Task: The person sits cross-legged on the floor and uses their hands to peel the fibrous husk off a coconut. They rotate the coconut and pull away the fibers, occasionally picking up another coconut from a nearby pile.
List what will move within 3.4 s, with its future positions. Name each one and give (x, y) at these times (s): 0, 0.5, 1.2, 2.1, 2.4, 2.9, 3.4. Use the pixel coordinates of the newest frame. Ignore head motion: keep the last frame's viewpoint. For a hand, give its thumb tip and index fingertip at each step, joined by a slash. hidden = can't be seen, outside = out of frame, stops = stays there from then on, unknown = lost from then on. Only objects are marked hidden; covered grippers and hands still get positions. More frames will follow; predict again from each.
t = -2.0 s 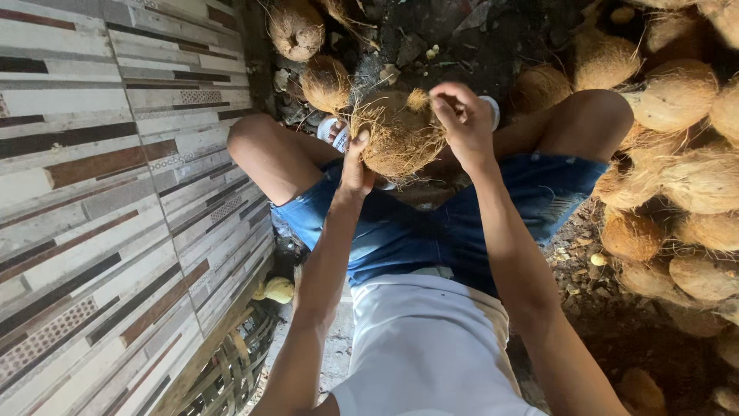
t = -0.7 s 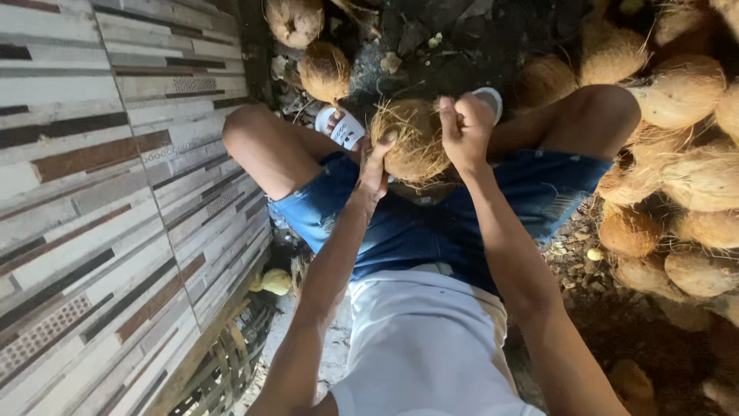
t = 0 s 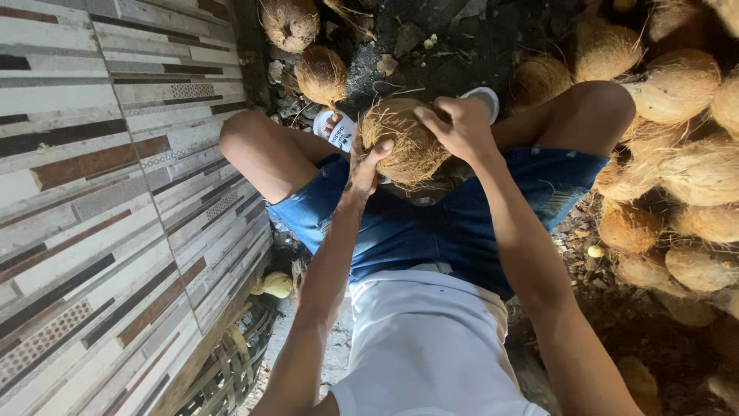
round brown coconut: (404, 140) (406, 140) (394, 130) (400, 122) (396, 116) (393, 107) (376, 105)
tuft of husk fibers: hidden hidden hidden (454, 174) (428, 181) (440, 211) (465, 147)
left hand: (396, 138)/(362, 110) (387, 133)/(379, 119) (372, 123)/(380, 122) (376, 116)/(378, 114) (379, 115)/(378, 113) (356, 104)/(375, 100) (343, 104)/(348, 108)
right hand: (420, 115)/(443, 133) (430, 94)/(433, 118) (416, 138)/(432, 145) (436, 157)/(446, 168) (405, 164)/(418, 173) (419, 213)/(436, 227) (455, 117)/(456, 147)

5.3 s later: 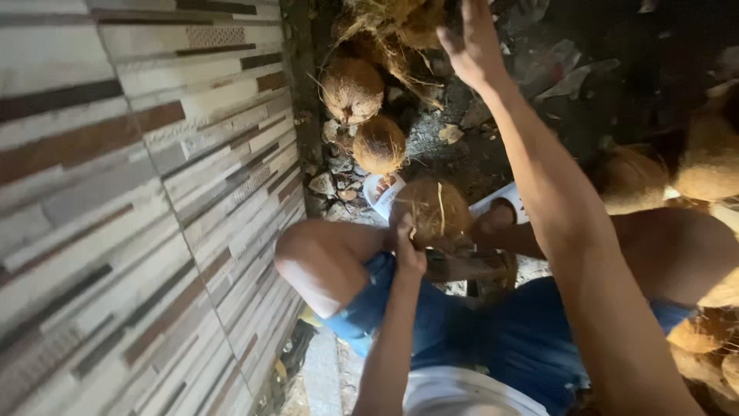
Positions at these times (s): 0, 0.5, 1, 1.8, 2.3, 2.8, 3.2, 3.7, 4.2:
round brown coconut: (431, 214) (421, 197) (421, 131) (402, 99) (410, 95) (417, 99) (421, 108) stops
left hand: (410, 218)/(409, 205) (417, 213)/(379, 190) (410, 164)/(388, 133) (390, 129)/(376, 116) (407, 120)/(385, 106) (403, 128)/(386, 118) (416, 166)/(388, 157) (437, 244)/(437, 219) (430, 265)/(424, 243)

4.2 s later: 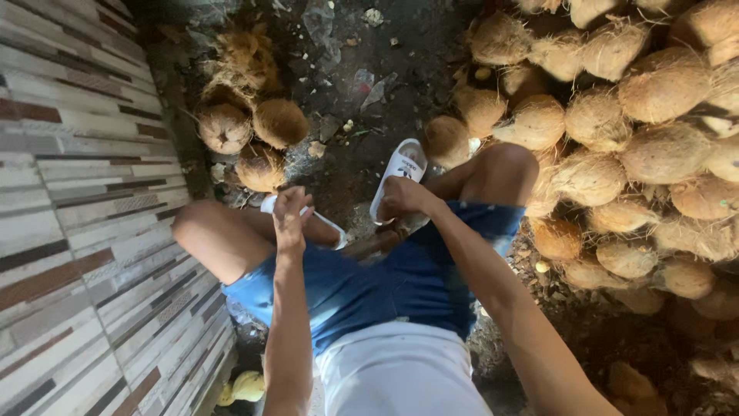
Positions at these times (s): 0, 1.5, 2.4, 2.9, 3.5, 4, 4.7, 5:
shaggy pointed coconut: (499, 39) (499, 23) (482, 7) (448, 35) (369, 111) (324, 173) (338, 187) (335, 203)
left hand: (303, 194)/(301, 192) (309, 223)/(306, 229) (314, 220)/(308, 220) (314, 222)/(308, 218) (331, 161)/(315, 147) (299, 185)/(309, 176) (261, 185)/(310, 185) (276, 199)/(323, 194)
right hand: (389, 207)/(386, 189) (484, 61)/(502, 20) (456, 28)/(505, 25) (425, 47)/(468, 49) (351, 154)/(386, 96) (339, 229)/(346, 148) (359, 211)/(364, 169) (367, 209)/(370, 165)

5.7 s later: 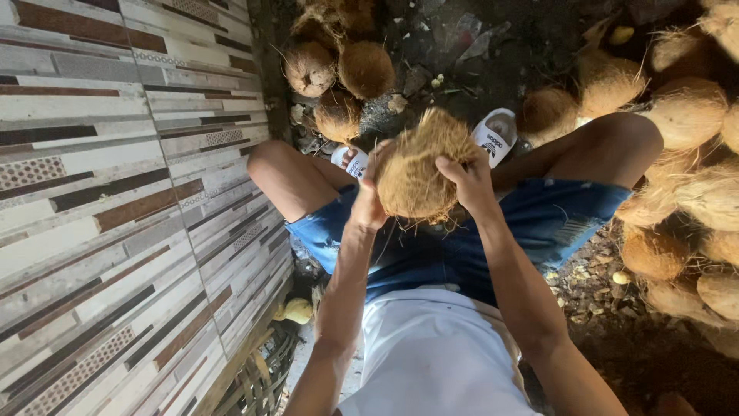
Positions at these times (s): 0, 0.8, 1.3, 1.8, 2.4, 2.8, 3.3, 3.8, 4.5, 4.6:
left hand: (364, 186)/(393, 141) (374, 163)/(401, 157) (383, 186)/(380, 158) (401, 205)/(380, 152) (373, 187)/(389, 170) (361, 179)/(390, 172) (373, 183)/(393, 172) (381, 183)/(390, 164) (389, 185)/(377, 161) (387, 183)/(377, 159)
right hand: (431, 157)/(439, 170) (464, 137)/(442, 141) (464, 137)/(450, 144) (447, 146)/(450, 167) (477, 138)/(473, 145) (454, 148)/(454, 138) (453, 145)/(455, 178) (449, 147)/(452, 164) (427, 152)/(452, 175) (429, 153)/(451, 175)

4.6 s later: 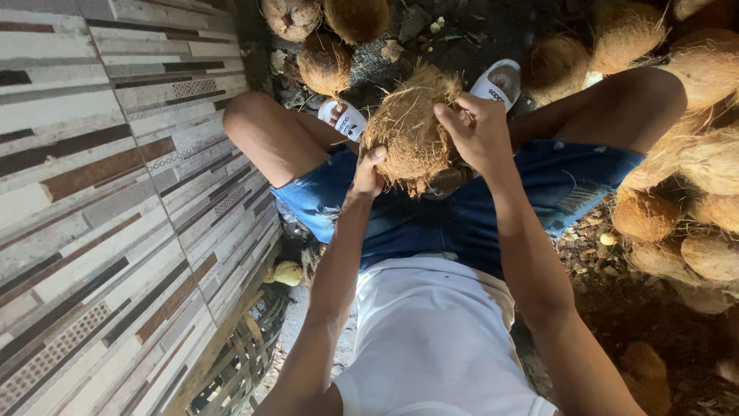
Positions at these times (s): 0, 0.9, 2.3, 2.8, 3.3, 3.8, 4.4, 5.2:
left hand: (381, 144)/(371, 116) (376, 141)/(383, 123) (382, 146)/(388, 121) (373, 144)/(392, 124) (380, 139)/(393, 120) (376, 145)/(392, 126) (378, 146)/(398, 131) (377, 131)/(396, 117)
right hand: (432, 110)/(455, 135) (439, 110)/(457, 135) (433, 112)/(456, 118) (449, 104)/(458, 110) (441, 124)/(459, 119) (445, 119)/(454, 139) (468, 111)/(468, 130) (469, 93)/(480, 124)

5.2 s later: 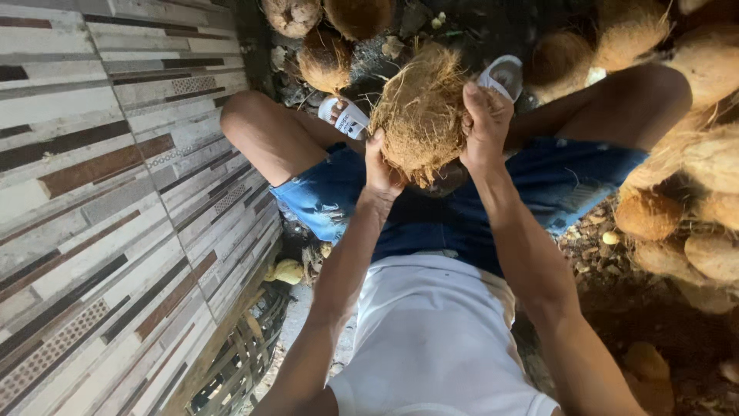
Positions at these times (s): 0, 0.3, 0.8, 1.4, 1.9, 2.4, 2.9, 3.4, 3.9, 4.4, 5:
shaggy pointed coconut: (420, 116) (416, 104) (403, 104) (410, 109) (411, 105) (411, 115) (406, 102) (409, 105) (416, 100) (411, 100) (423, 103)
left hand: (375, 128)/(395, 115) (372, 131)/(389, 111) (373, 128)/(365, 101) (370, 127)/(381, 107) (380, 132)/(369, 94) (366, 135)/(384, 116) (372, 122)/(378, 100) (373, 121)/(388, 105) (378, 114)/(390, 99) (384, 134)/(374, 97) (386, 125)/(393, 102)
right hand: (467, 89)/(479, 121) (458, 88)/(465, 120) (428, 128)/(460, 119) (457, 102)/(460, 128) (450, 112)/(460, 144) (452, 112)/(464, 146) (442, 115)/(468, 141) (429, 123)/(454, 151) (455, 106)/(460, 125) (452, 97)/(465, 115) (508, 112)/(494, 126)

